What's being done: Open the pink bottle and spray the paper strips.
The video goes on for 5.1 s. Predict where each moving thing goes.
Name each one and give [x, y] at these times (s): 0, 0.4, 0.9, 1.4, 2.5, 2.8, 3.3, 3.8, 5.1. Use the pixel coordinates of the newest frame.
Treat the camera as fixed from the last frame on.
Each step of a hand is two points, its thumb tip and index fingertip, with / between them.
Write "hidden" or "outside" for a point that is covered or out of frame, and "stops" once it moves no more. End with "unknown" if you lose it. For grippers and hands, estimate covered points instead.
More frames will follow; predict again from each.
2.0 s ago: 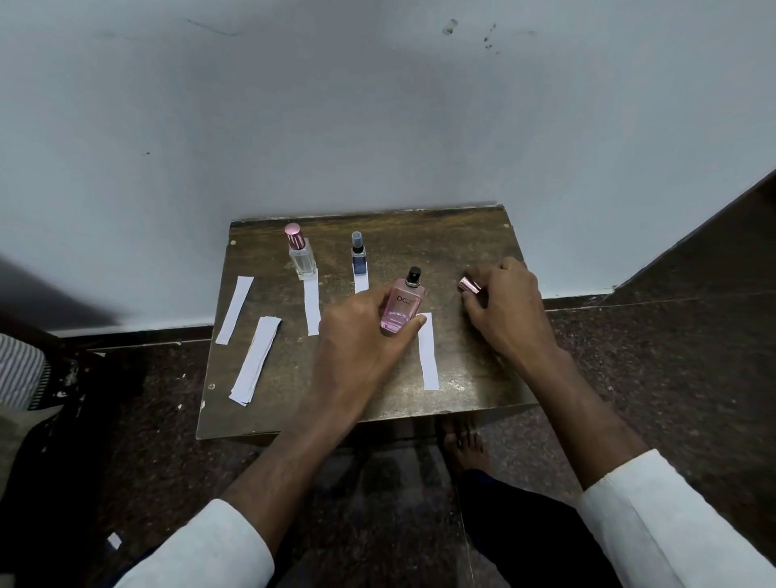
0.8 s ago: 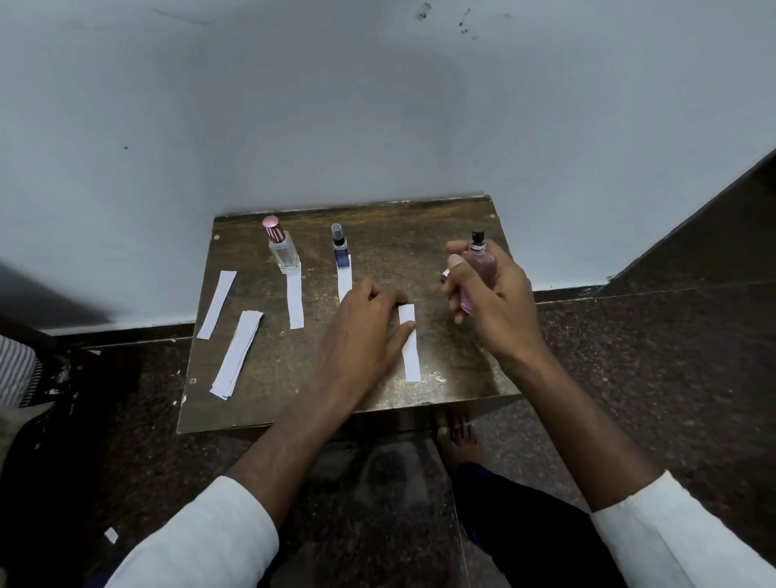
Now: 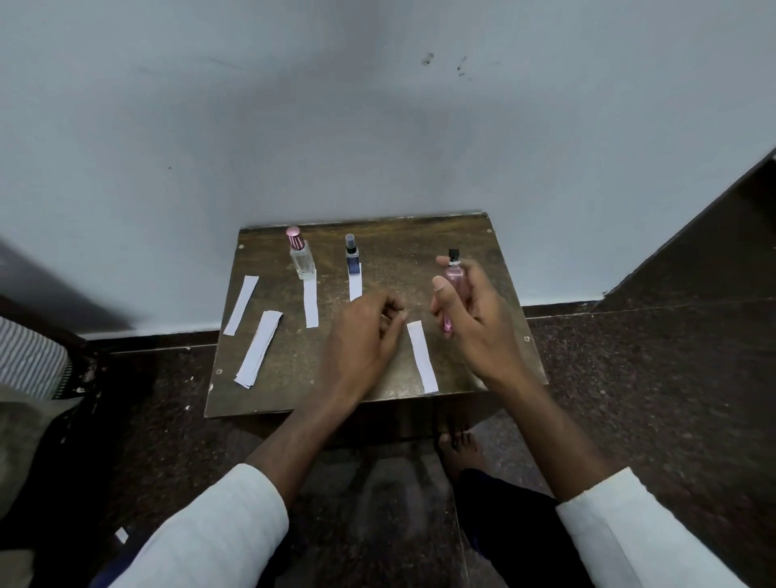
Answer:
pink perfume bottle: [455, 289] [455, 329] [450, 333] [445, 513] [402, 502] [401, 498] [426, 515] [439, 520] [465, 528]
white paper strip: [422, 356] [421, 355] [407, 362] [346, 438] [339, 446] [343, 441] [327, 444] [310, 431] [312, 419]
left hand: [404, 313]/[400, 309] [425, 331]/[413, 320] [392, 333]/[389, 334] [297, 434]/[292, 428] [305, 444]/[304, 438] [301, 440]/[300, 434] [286, 438]/[285, 433] [282, 438]/[279, 435] [264, 425]/[268, 419]
right hand: [439, 278]/[438, 263] [433, 319]/[439, 326] [423, 326]/[429, 303] [406, 485]/[446, 394] [378, 481]/[380, 425] [369, 473]/[379, 423] [406, 471]/[410, 428] [416, 471]/[424, 421] [435, 477]/[447, 436]

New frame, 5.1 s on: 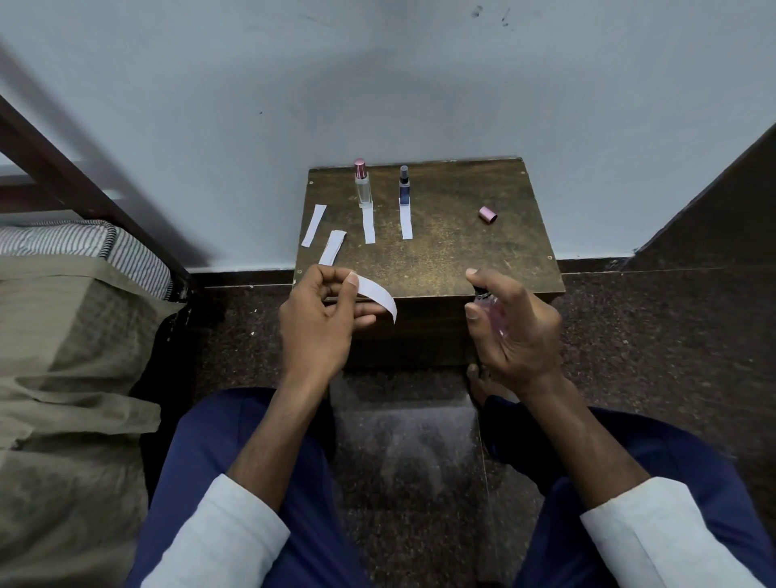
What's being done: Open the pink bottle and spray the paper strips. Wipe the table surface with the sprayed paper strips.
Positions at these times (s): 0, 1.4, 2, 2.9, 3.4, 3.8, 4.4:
pink perfume bottle: [491, 314] [485, 286] [471, 245] [454, 177] [449, 179] stops
white paper strip: [377, 292] [380, 280] [413, 272] [420, 248] [421, 250] [415, 262] [422, 321]
left hand: [351, 275]/[353, 275] [356, 261]/[357, 264] [399, 244]/[400, 251] [411, 227]/[413, 231] [411, 230]/[413, 234] [411, 241]/[409, 244] [423, 303]/[426, 275]
right hand: [472, 295]/[482, 267] [467, 292]/[493, 266] [462, 246]/[475, 223] [460, 178]/[462, 165] [453, 188]/[458, 158] [441, 222]/[436, 224] [428, 303]/[424, 307]

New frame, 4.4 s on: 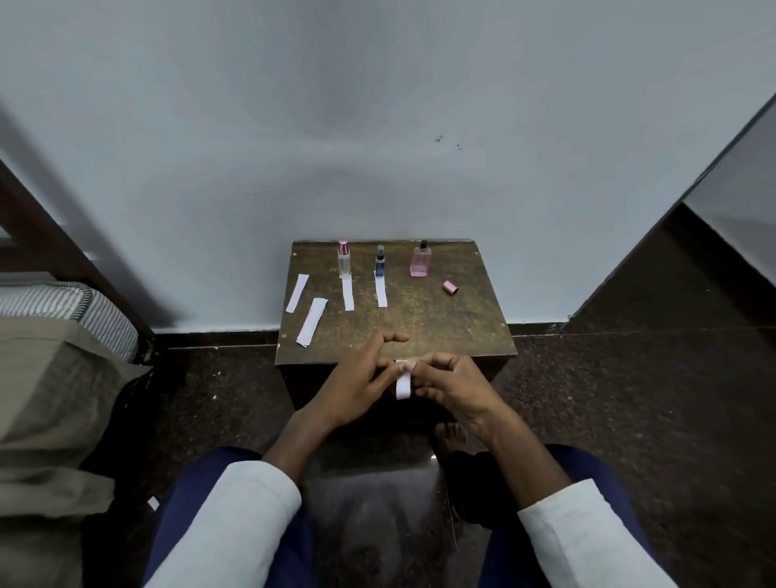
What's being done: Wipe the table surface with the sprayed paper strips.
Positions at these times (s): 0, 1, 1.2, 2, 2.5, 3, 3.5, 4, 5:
white paper strip: [404, 381] [398, 432] [404, 422] [401, 419] [403, 419] [393, 405] [399, 397] [392, 395] [427, 446]
left hand: [404, 365]/[406, 341] [398, 466]/[399, 464] [380, 453]/[386, 449] [399, 450]/[398, 426] [382, 431]/[381, 436] [366, 414]/[366, 406] [370, 405]/[370, 397] [361, 398]/[361, 394] [328, 385]/[329, 381]
right hand: [409, 365]/[405, 369] [406, 411]/[406, 406] [409, 410]/[415, 396] [406, 395]/[409, 383] [421, 399]/[421, 383] [423, 400]/[419, 394] [430, 395]/[427, 390] [424, 395]/[420, 389] [434, 420]/[431, 423]

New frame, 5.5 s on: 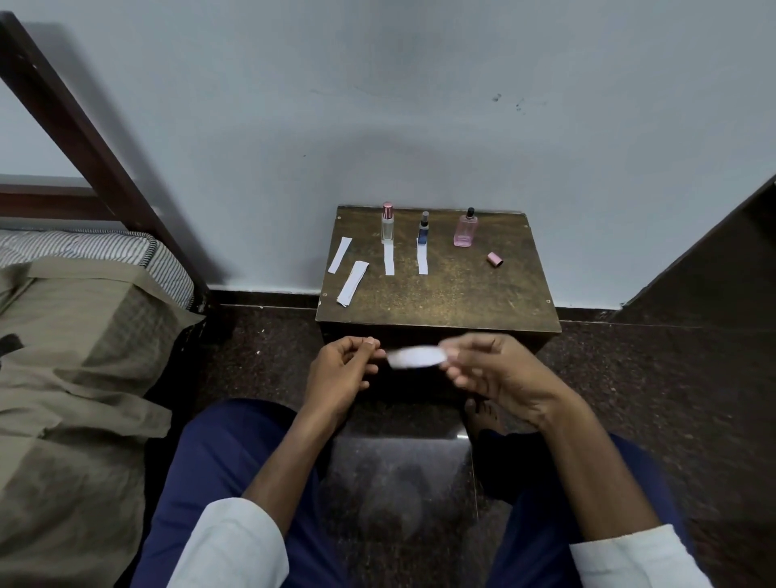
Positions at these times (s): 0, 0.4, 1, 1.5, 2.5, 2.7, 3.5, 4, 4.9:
white paper strip: [417, 356] [429, 366] [486, 303] [450, 349] [443, 329] [443, 356] [441, 345] [441, 331] [444, 350]
left hand: [370, 338]/[378, 341] [394, 368]/[384, 322] [417, 321]/[408, 280] [424, 328]/[437, 291] stops
right hand: [449, 360]/[445, 352] [451, 364]/[449, 360] [499, 302]/[497, 301] [457, 344]/[456, 342] [468, 326]/[470, 323] [471, 365]/[471, 362] [457, 344]/[456, 342] [457, 326]/[460, 324] [473, 353]/[470, 353]

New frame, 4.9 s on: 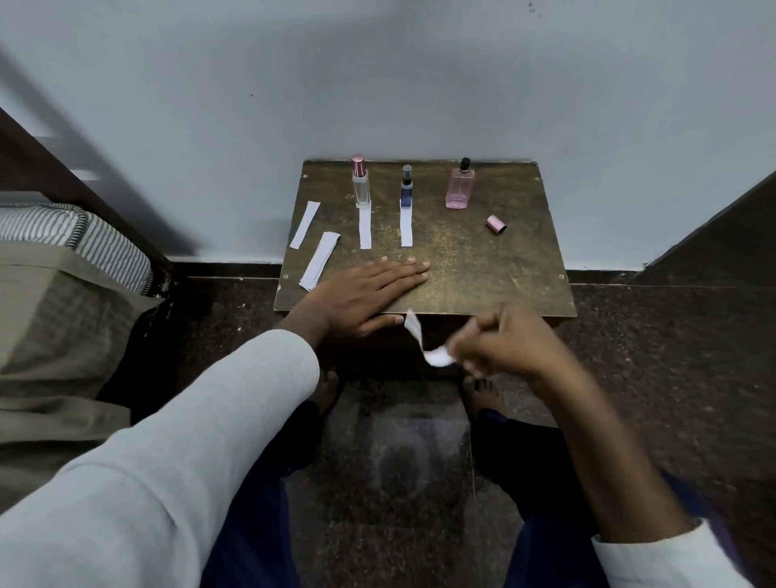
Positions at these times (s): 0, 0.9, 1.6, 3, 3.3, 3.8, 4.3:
white paper strip: [426, 352] [448, 378] [420, 332] [401, 306] [395, 331] [406, 354] [398, 311]
left hand: [405, 314]/[423, 268] [404, 314]/[423, 269] [427, 337]/[415, 323] [382, 285]/[380, 284] [392, 275]/[401, 274] [404, 288]/[412, 285] [420, 311]/[425, 305]
right hand: [462, 354]/[458, 356] [472, 351]/[469, 357] [431, 326]/[440, 312] [440, 299]/[435, 259] [477, 274]/[476, 256] [481, 278]/[478, 268] [476, 288]/[474, 281]

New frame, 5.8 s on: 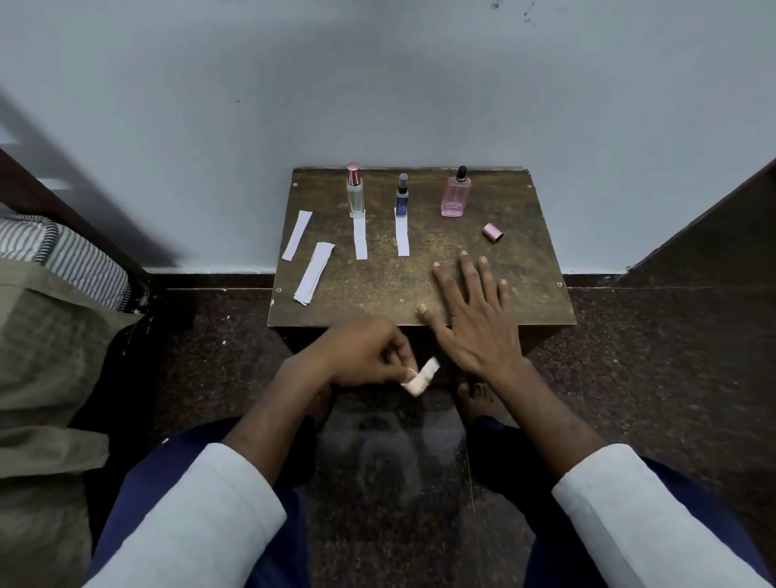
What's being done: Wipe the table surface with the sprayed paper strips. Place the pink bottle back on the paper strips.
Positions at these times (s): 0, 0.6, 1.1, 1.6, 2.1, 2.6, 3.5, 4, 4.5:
pink metallic bottle cap: [492, 232] [492, 232] [492, 232] [492, 232] [492, 232] [492, 232] [492, 230] [479, 152] [461, 166]
white paper strip: [421, 378] [437, 337] [468, 373] [419, 342] [439, 279] [450, 260] [450, 248] stops
left hand: [412, 372]/[416, 370] [434, 324]/[434, 324] [443, 350]/[447, 349] [426, 324]/[423, 321] [431, 258]/[432, 255] [441, 233]/[440, 230] [443, 231]/[441, 214] [441, 218]/[438, 194] [451, 187]/[447, 164]
right hand: [425, 304]/[441, 261] [419, 316]/[438, 263] [418, 313]/[437, 264] [421, 310]/[437, 263] [455, 253]/[440, 276] [456, 275]/[457, 270] [487, 222]/[483, 220] [474, 154]/[483, 142] [462, 169]/[465, 159]

